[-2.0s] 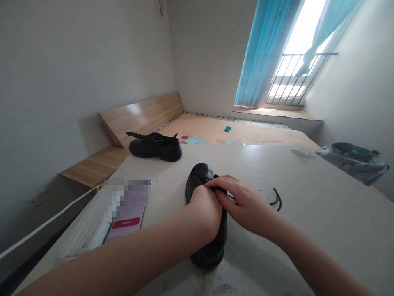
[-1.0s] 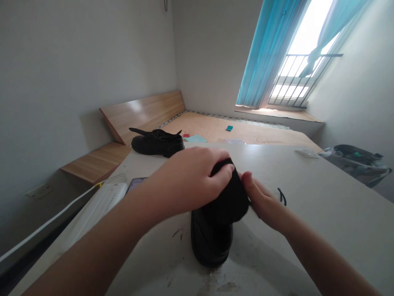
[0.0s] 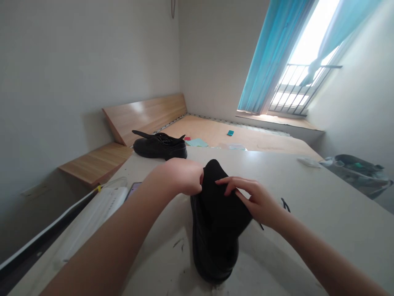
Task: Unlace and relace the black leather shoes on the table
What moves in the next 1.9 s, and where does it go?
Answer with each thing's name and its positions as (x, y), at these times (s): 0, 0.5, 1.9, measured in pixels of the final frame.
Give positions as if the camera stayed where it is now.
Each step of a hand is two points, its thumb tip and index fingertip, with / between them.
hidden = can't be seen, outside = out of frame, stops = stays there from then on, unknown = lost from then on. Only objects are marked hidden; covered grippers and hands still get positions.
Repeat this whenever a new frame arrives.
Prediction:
black insole: (223, 201) (211, 195) (222, 206)
black shoelace: (284, 206) (284, 206) (203, 185)
left hand: (196, 189)/(198, 191) (215, 196)/(199, 194) (206, 206)/(201, 200)
right hand: (231, 192)/(225, 199) (233, 183)/(222, 169) (215, 201)/(211, 197)

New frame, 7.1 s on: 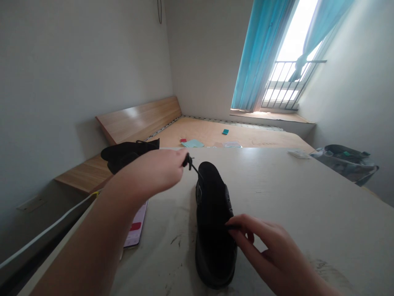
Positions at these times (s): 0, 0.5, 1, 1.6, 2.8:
black leather shoe: (215, 243) (215, 243) (215, 234) (220, 234) (224, 247)
black insole: (214, 201) (228, 201) (271, 222) (277, 230) (229, 220)
black shoelace: (190, 163) (190, 191) hidden hidden hidden
left hand: (177, 165)/(180, 168) (187, 186)/(194, 172) (216, 216)/(221, 194) (219, 183)/(211, 188) (207, 219)/(220, 186)
right hand: (234, 230)/(225, 232) (261, 229)/(255, 218) (321, 252)/(309, 241) (267, 236)/(268, 223) (244, 238)/(247, 257)

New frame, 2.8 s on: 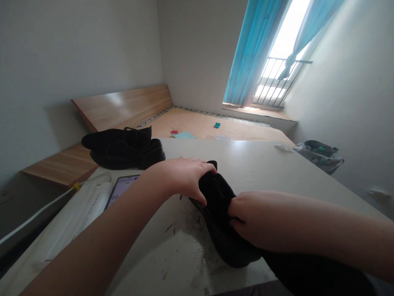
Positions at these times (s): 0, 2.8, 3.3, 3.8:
black leather shoe: (225, 229) (225, 223) (227, 217) (228, 215)

